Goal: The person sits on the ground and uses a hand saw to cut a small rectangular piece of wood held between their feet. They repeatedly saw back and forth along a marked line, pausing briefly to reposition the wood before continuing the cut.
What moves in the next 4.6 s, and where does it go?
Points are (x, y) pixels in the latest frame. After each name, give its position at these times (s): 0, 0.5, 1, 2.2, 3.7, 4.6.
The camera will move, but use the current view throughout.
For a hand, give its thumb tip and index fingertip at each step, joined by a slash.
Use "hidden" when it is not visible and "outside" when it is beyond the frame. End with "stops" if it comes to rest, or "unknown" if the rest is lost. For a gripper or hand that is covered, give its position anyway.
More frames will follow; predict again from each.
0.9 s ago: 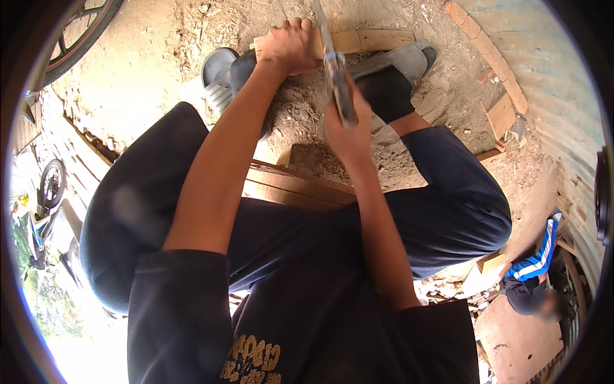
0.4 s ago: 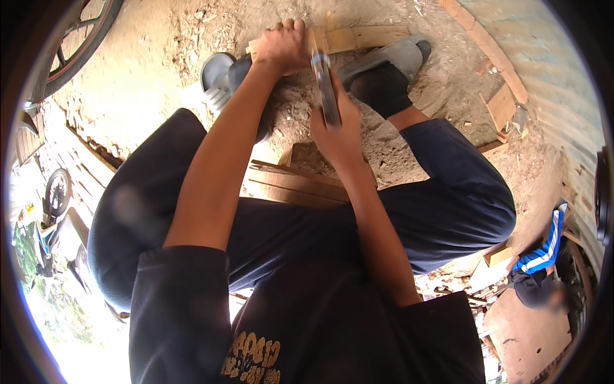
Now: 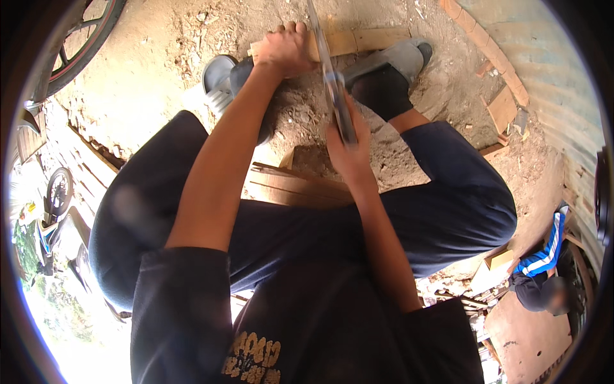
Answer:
hand saw with dark handle: (332, 77) (331, 74) (331, 56) (335, 91) (331, 90) (330, 52)
right hand: (330, 124)/(341, 86) (333, 114)/(339, 80) (333, 108)/(339, 72) (337, 131)/(343, 96) (332, 131)/(342, 91) (338, 103)/(341, 66)

